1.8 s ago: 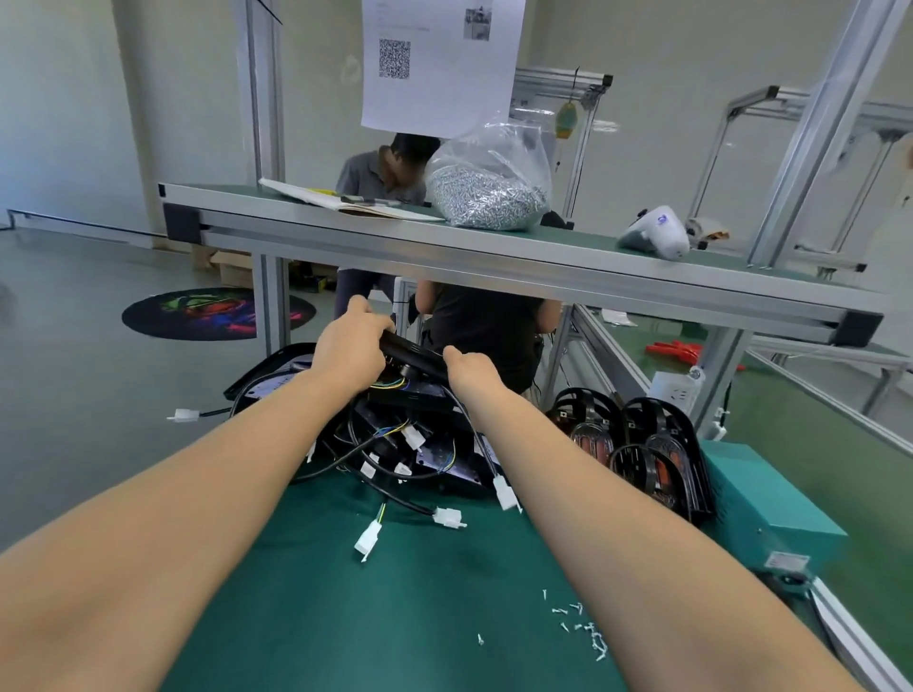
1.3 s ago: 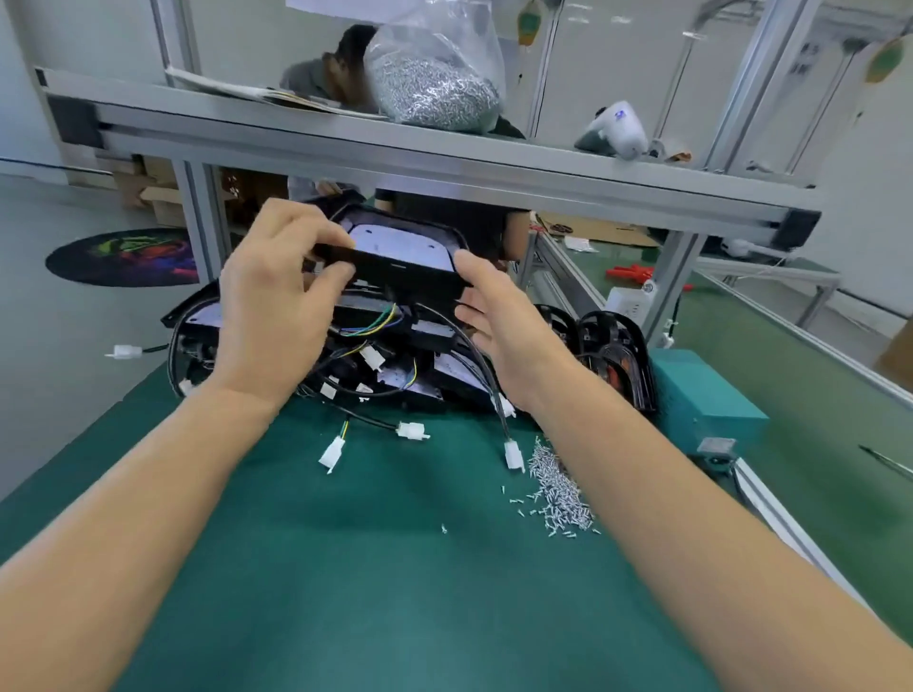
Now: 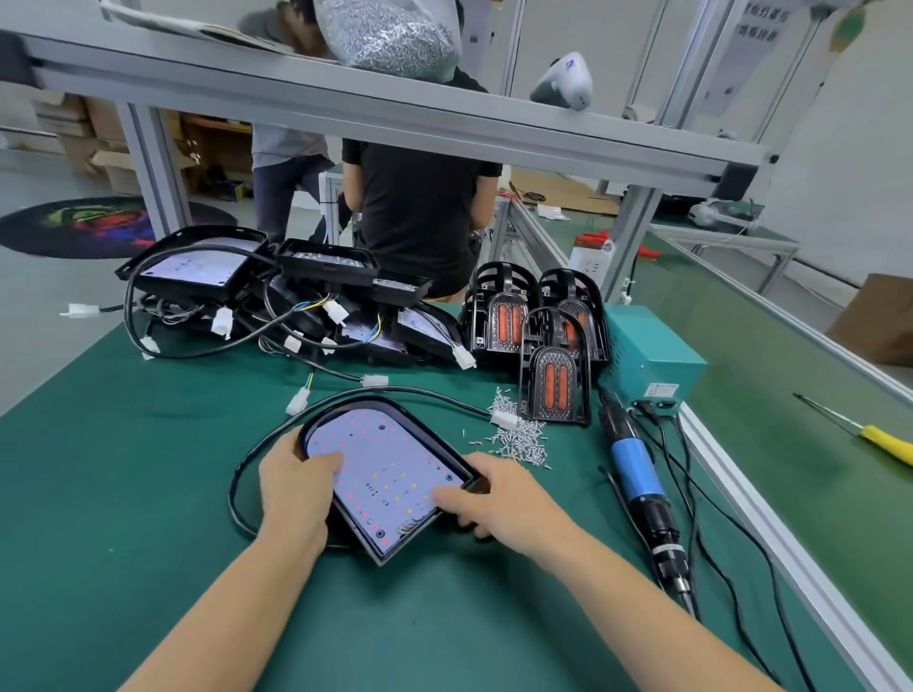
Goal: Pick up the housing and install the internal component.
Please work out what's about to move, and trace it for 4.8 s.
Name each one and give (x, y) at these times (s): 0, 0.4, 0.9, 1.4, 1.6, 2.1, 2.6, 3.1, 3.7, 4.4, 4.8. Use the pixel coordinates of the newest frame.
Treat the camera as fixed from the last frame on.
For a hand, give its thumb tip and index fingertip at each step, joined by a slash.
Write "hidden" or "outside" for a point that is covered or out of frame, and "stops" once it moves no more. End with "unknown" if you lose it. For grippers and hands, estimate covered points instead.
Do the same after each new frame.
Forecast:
black lamp housing with LED board and cable: (382, 474) (390, 476) (390, 469) (389, 465) (363, 465) (358, 450) (368, 457) (384, 463) (397, 443) stops
black insert with two orange strips: (555, 377) (555, 377) (552, 347) (465, 344) (382, 418) (370, 444) (380, 447) (400, 454) (413, 435) stops
blue and black electric screwdriver: (638, 474) (638, 474) (638, 474) (638, 474) (638, 474) (638, 474) (638, 474) (638, 474) (639, 466) (637, 466) (649, 457)
left hand: (339, 465)/(335, 437) (348, 441)/(345, 430) (342, 431)/(343, 415) (311, 388)/(339, 401) (309, 386)/(344, 400) (323, 389)/(346, 399) (327, 402)/(339, 413) (324, 405)/(328, 413) (504, 470)/(513, 485) (514, 453)/(517, 457) (568, 487)/(563, 483)
right hand: (431, 488)/(439, 490) (457, 437)/(458, 459) (502, 384)/(581, 335) (428, 383)/(500, 304) (355, 483)/(418, 360) (336, 506)/(399, 384) (365, 465)/(402, 383) (464, 428)/(463, 392) (618, 472)/(641, 455) (612, 480)/(646, 466) (624, 469)/(644, 457)

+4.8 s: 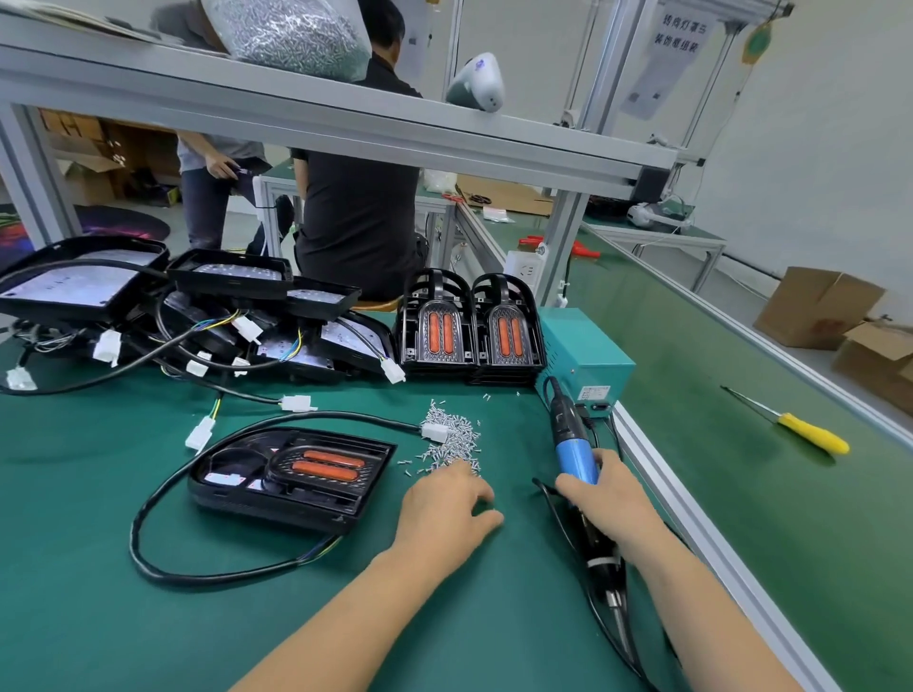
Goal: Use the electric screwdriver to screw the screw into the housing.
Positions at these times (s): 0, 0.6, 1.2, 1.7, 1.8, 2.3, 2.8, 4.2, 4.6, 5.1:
blue and black electric screwdriver: (578, 465) (635, 392) (643, 396) (649, 399) (652, 397) (539, 309) (462, 300) (474, 339) (479, 355) (472, 360)
left hand: (499, 503)/(495, 498) (483, 497)/(506, 500) (498, 497)/(506, 502) (500, 494)/(493, 497) (487, 476)/(489, 492) (346, 408)/(349, 396) (316, 407)/(327, 400) (269, 490)/(257, 460) (272, 477)/(263, 442) (273, 479)/(262, 444)
right hand: (555, 478)/(575, 464) (585, 396)/(608, 374) (597, 377)/(619, 350) (603, 379)/(626, 357) (611, 372)/(634, 352) (518, 274)/(545, 262) (459, 267)/(482, 254) (462, 318)/(488, 291) (463, 337)/(485, 308) (455, 345)/(477, 314)

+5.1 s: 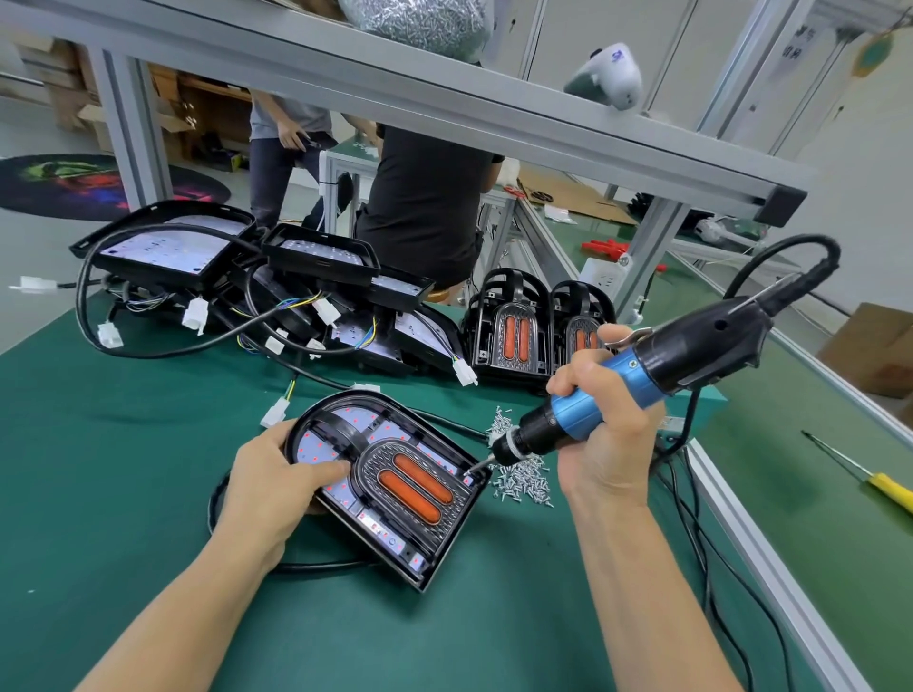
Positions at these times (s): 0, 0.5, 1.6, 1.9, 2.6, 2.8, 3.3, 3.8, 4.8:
black lamp housing with LED board and cable: (388, 485) (393, 485) (390, 493) (374, 487) (415, 474) stops
black insert with two orange strips: (407, 485) (413, 486) (401, 492) (383, 483) (446, 482) stops
blue and black electric screwdriver: (609, 394) (583, 395) (571, 400) (688, 355) (732, 425) (681, 412) (675, 402) (680, 417) (689, 419)
left hand: (347, 473)/(340, 436) (352, 472)/(345, 430) (348, 478)/(344, 447) (327, 470)/(320, 439) (379, 416)/(359, 366) (585, 454)/(572, 383) (529, 422)/(533, 409) (453, 455)/(452, 443) (473, 453)/(480, 444)
right hand: (568, 366)/(599, 336) (534, 372)/(564, 341) (527, 386)/(547, 368) (644, 311)/(680, 313) (738, 363)/(739, 382) (688, 353)/(693, 375) (661, 344)/(679, 336) (660, 366)/(688, 355) (673, 366)/(702, 355)

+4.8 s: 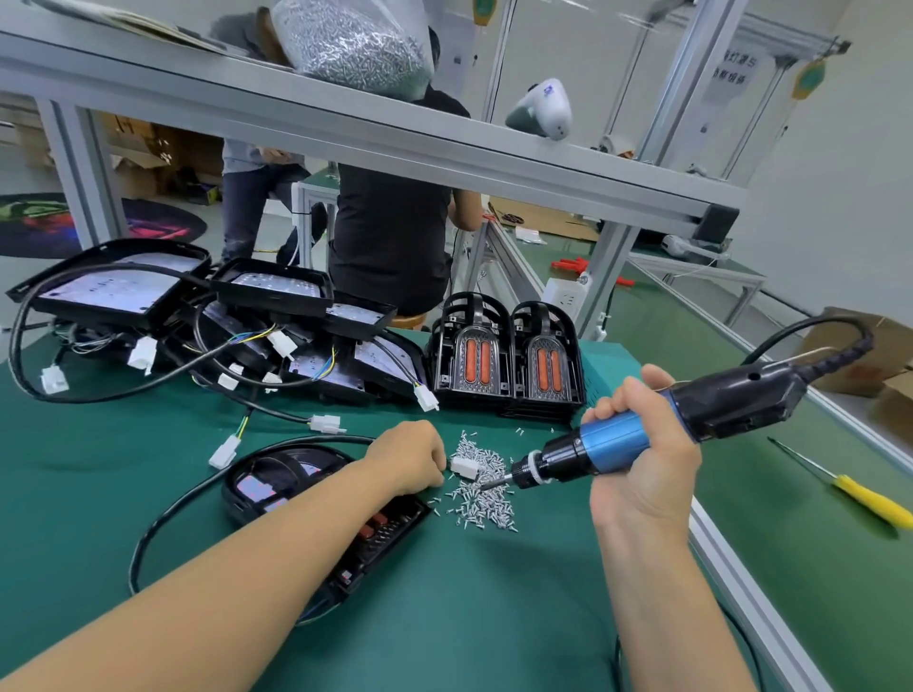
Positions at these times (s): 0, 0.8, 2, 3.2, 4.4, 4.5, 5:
black lamp housing with LED board and cable: (314, 499) (314, 499) (304, 517) (337, 525) stops
black insert with two orange strips: (371, 525) (371, 525) (341, 511) (351, 515) stops
blue and black electric screwdriver: (632, 435) (637, 437) (451, 373) (580, 398) (640, 439) (628, 429) (556, 410)
left hand: (435, 480)/(444, 470) (437, 450)/(445, 462) (250, 456)/(257, 456) (354, 444)/(363, 436) (413, 450)/(421, 454) (384, 463)/(393, 463) (344, 479)/(350, 479)
right hand: (614, 384)/(640, 371) (621, 387)/(647, 374) (427, 335)/(453, 314) (561, 355)/(589, 340) (633, 394)/(648, 376) (628, 384)/(638, 365) (554, 360)/(561, 340)

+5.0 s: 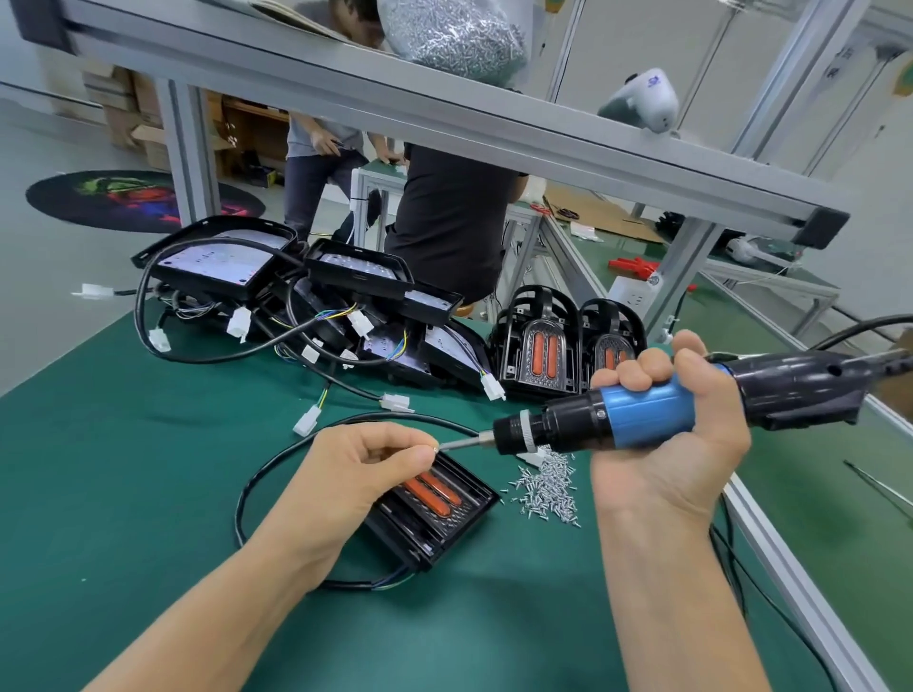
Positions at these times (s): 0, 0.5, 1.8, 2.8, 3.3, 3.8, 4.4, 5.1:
black lamp housing with LED board and cable: (417, 502) (405, 490) (418, 491) (418, 491) (418, 491) (418, 491) (394, 494) (383, 496)
blue and black electric screwdriver: (665, 408) (583, 438) (790, 492) (802, 491) (726, 426) (603, 388) (458, 372) (427, 381)
left hand: (435, 457)/(441, 457) (383, 494)/(395, 504) (498, 452)/(506, 461) (519, 452)/(522, 462) (459, 474)/(464, 450) (394, 465)/(405, 451) (304, 455)/(318, 457) (303, 458)/(319, 453)
right hand: (667, 358)/(675, 339) (561, 393)/(585, 367) (758, 444)/(783, 430) (764, 444)/(787, 428) (703, 377)/(716, 358) (606, 338)/(622, 319) (463, 338)/(487, 321) (433, 346)/(451, 332)

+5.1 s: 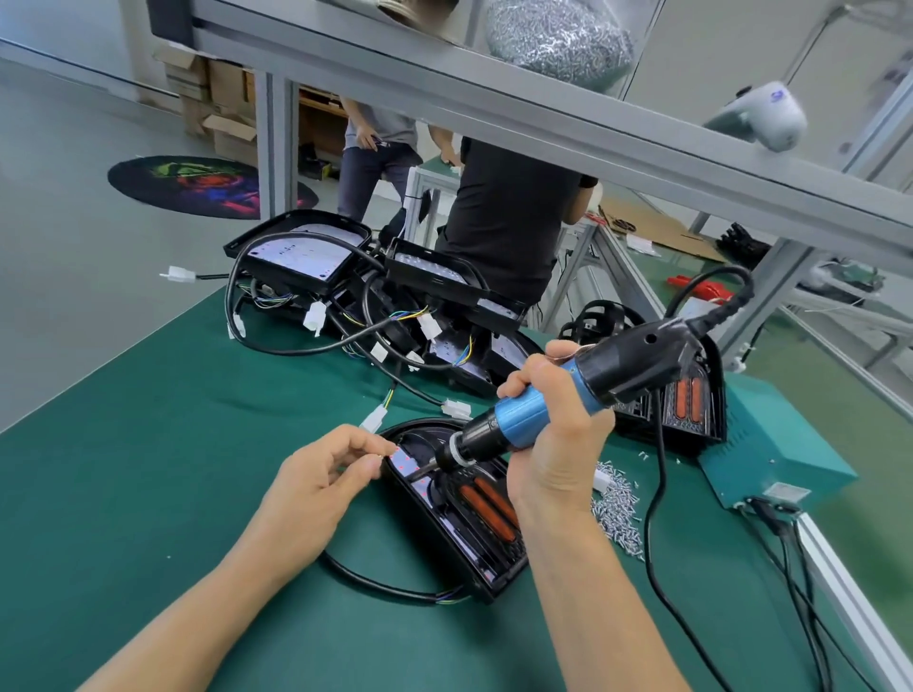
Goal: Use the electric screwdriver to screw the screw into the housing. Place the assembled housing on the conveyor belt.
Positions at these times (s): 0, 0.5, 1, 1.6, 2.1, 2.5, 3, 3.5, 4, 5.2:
black lamp housing with LED board and cable: (459, 511) (511, 511) (511, 511) (511, 511) (511, 511) (511, 511) (494, 530) (534, 528) (834, 546) outside
black insert with two orange strips: (482, 504) (517, 504) (517, 504) (517, 504) (517, 504) (517, 504) (506, 522) (527, 528) (792, 551) outside
blue and black electric screwdriver: (545, 407) (854, 475) (767, 564) (719, 562) (742, 564) stops
left hand: (374, 460)/(394, 458) (498, 413)/(510, 424) (567, 468)/(582, 481) (589, 475)/(573, 487) (350, 425)/(328, 448) (311, 489)/(305, 479) (378, 478)/(372, 477) (433, 483)/(414, 407) (626, 430)/(666, 362) (904, 620)/outside
right hand: (523, 362)/(548, 350) (832, 408)/(863, 416) (713, 510)/(751, 516) (688, 505)/(727, 521) (560, 438)/(558, 435) (544, 435)/(547, 437) (481, 468)/(499, 474) (509, 471)/(497, 451) (725, 509)/(675, 466) outside

